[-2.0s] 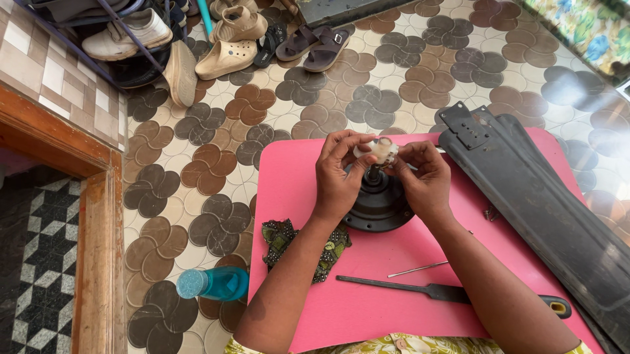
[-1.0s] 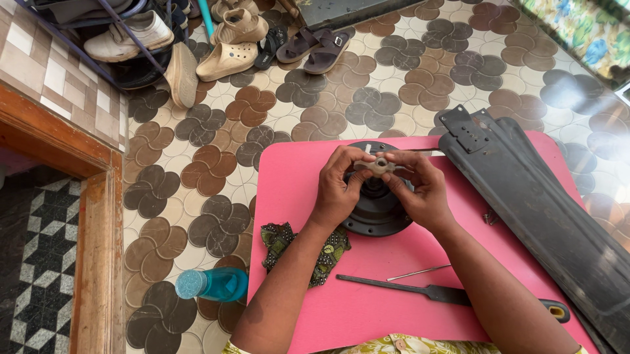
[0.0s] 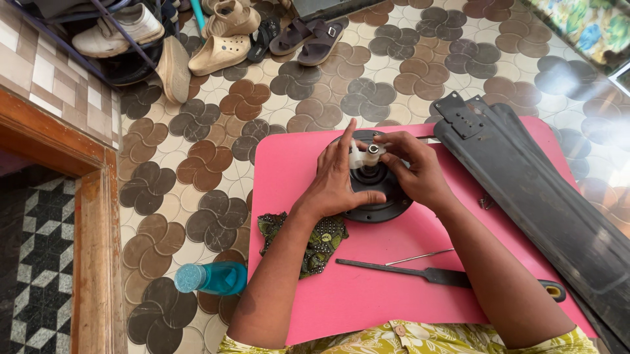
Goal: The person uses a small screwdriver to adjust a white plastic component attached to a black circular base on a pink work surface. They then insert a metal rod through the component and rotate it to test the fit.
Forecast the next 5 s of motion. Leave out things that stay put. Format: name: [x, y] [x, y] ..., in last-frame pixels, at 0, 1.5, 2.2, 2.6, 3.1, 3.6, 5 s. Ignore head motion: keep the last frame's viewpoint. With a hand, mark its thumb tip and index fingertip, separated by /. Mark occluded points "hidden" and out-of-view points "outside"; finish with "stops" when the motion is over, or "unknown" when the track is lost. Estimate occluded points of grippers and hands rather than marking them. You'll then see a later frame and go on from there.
black round fan motor: [374, 182] [377, 190] [383, 193] [383, 196] [382, 195] [382, 196] [378, 201]
white plastic clip holder: [367, 155] [376, 153] [379, 133] [374, 139] [373, 142] [377, 146] [385, 167]
left hand: [383, 199]/[350, 120] [378, 175]/[362, 126] [356, 163]/[358, 158] [380, 132]/[371, 121] [371, 134]/[382, 124] [374, 143]/[378, 117] [387, 176]/[391, 147]
right hand: [382, 157]/[378, 139] [401, 190]/[398, 174] [421, 224]/[394, 173] [425, 220]/[387, 165] [420, 221]/[389, 167] [422, 223]/[386, 169] [396, 245]/[382, 194]

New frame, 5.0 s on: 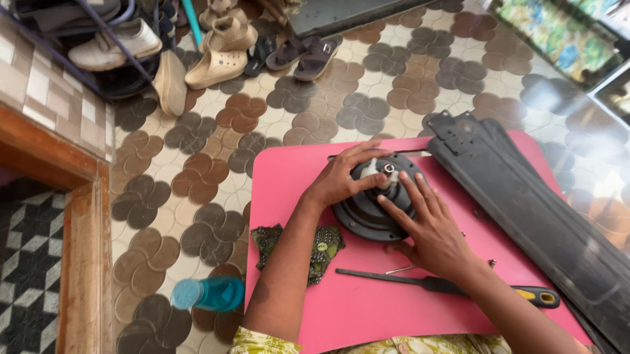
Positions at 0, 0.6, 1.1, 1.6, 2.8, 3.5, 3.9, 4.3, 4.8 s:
black round fan motor: [377, 205] [386, 216] [387, 215] [390, 220] [384, 218] [386, 211] [384, 209] [385, 206] [385, 167]
white plastic clip holder: [382, 173] [381, 174] [383, 178] [383, 181] [379, 171] [377, 162] [379, 162] [384, 158] [437, 144]
left hand: [385, 181]/[388, 154] [377, 178]/[361, 153] [372, 176]/[376, 145] [375, 186]/[376, 144] [374, 176]/[384, 158] [365, 229]/[376, 169] [362, 259]/[372, 161] [367, 238]/[374, 181] [421, 210]/[376, 133]
right hand: [394, 249]/[381, 198] [405, 251]/[391, 191] [414, 249]/[396, 190] [414, 259]/[392, 197] [411, 251]/[385, 194] [408, 246]/[387, 187] [410, 243]/[387, 185] [405, 238]/[395, 180] [399, 189]/[402, 153]

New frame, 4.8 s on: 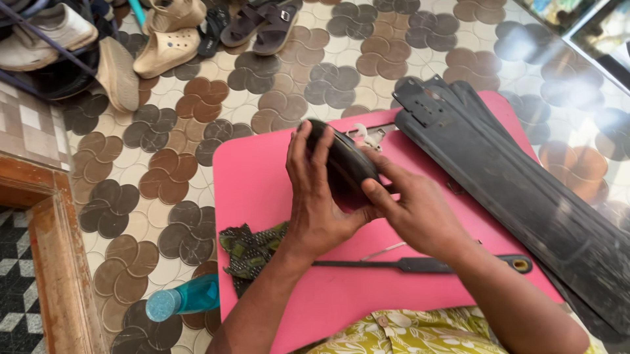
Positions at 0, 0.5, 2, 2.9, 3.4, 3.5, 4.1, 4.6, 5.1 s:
black round fan motor: [342, 162] [327, 149] [338, 148] [340, 155] stops
white plastic clip holder: [370, 139] [370, 139] [370, 139] [350, 205] [348, 206] [346, 206] [351, 207] [348, 208] [346, 209]
left hand: [386, 205]/[324, 128] [338, 178]/[341, 151] [347, 181]/[344, 156] [347, 188]/[348, 166] stops
right hand: [359, 186]/[361, 143] [377, 199]/[358, 177] [390, 216]/[383, 207] [389, 187]/[370, 180] [384, 185]/[364, 180] [380, 186]/[363, 180] [380, 184]/[371, 178] [385, 189]/[375, 178] [385, 191]/[382, 185]

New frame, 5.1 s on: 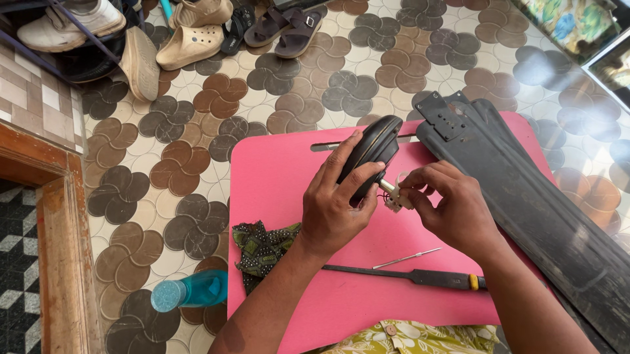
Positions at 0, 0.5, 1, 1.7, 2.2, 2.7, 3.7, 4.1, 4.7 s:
white plastic clip holder: [398, 200] [394, 198] [393, 199] [399, 193] [394, 191] [392, 195] [395, 192] [394, 190] [406, 186]
left hand: [373, 186]/[379, 162] [375, 186]/[381, 165] [375, 188]/[381, 165] [390, 201]/[382, 155] [388, 198]/[384, 154] [390, 198]/[382, 155] [384, 196]/[380, 154] [384, 198]/[378, 153] [393, 195]/[382, 152]
right hand: [411, 193]/[409, 186] [403, 189]/[407, 186] [402, 192]/[401, 183] [405, 183]/[400, 178] [403, 184]/[401, 180] [393, 187]/[405, 184] [406, 186]/[401, 180] [408, 188]/[398, 183] [430, 255]/[426, 252]

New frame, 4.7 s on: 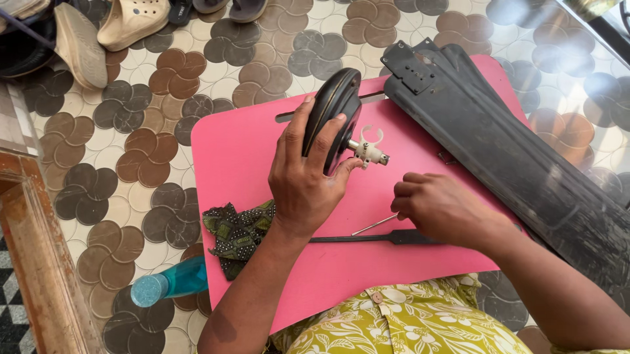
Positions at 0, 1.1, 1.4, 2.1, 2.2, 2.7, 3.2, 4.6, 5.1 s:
thin metal screwdriver: [377, 224] [424, 98] [397, 115] [381, 108] [380, 107] [379, 120] [369, 129] [364, 113] [367, 125]
left hand: [361, 162]/[341, 116] [356, 164]/[340, 117] [356, 165]/[340, 117] [357, 165]/[339, 117] [357, 165]/[339, 117] [354, 163]/[341, 116] [359, 168]/[357, 126] [356, 168]/[335, 117] [356, 165]/[337, 117]
right hand: [406, 219]/[402, 216] [413, 131]/[401, 127] [389, 127]/[384, 122] [371, 125]/[377, 120] [370, 126]/[376, 122] [365, 129]/[375, 130] [364, 132]/[371, 120] [357, 115]/[373, 111] [367, 114]/[376, 111]

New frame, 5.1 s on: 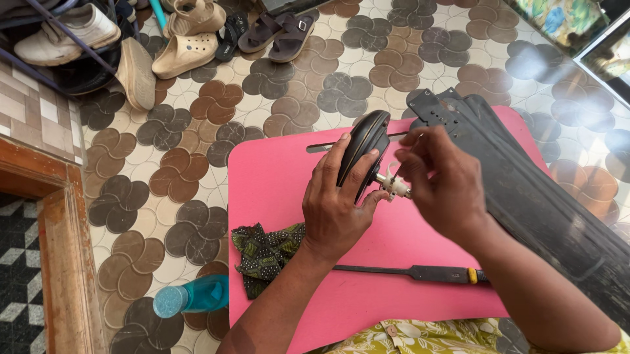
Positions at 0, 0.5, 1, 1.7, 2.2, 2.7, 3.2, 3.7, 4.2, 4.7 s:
right hand: [403, 150]/[411, 148] [400, 148]/[415, 157] [401, 159]/[412, 161] [390, 152]/[408, 158] [406, 148]/[416, 155] [409, 162]/[410, 159] [402, 161]/[409, 160] [409, 167]/[405, 166] [398, 167]/[411, 165] [405, 168]/[398, 165]

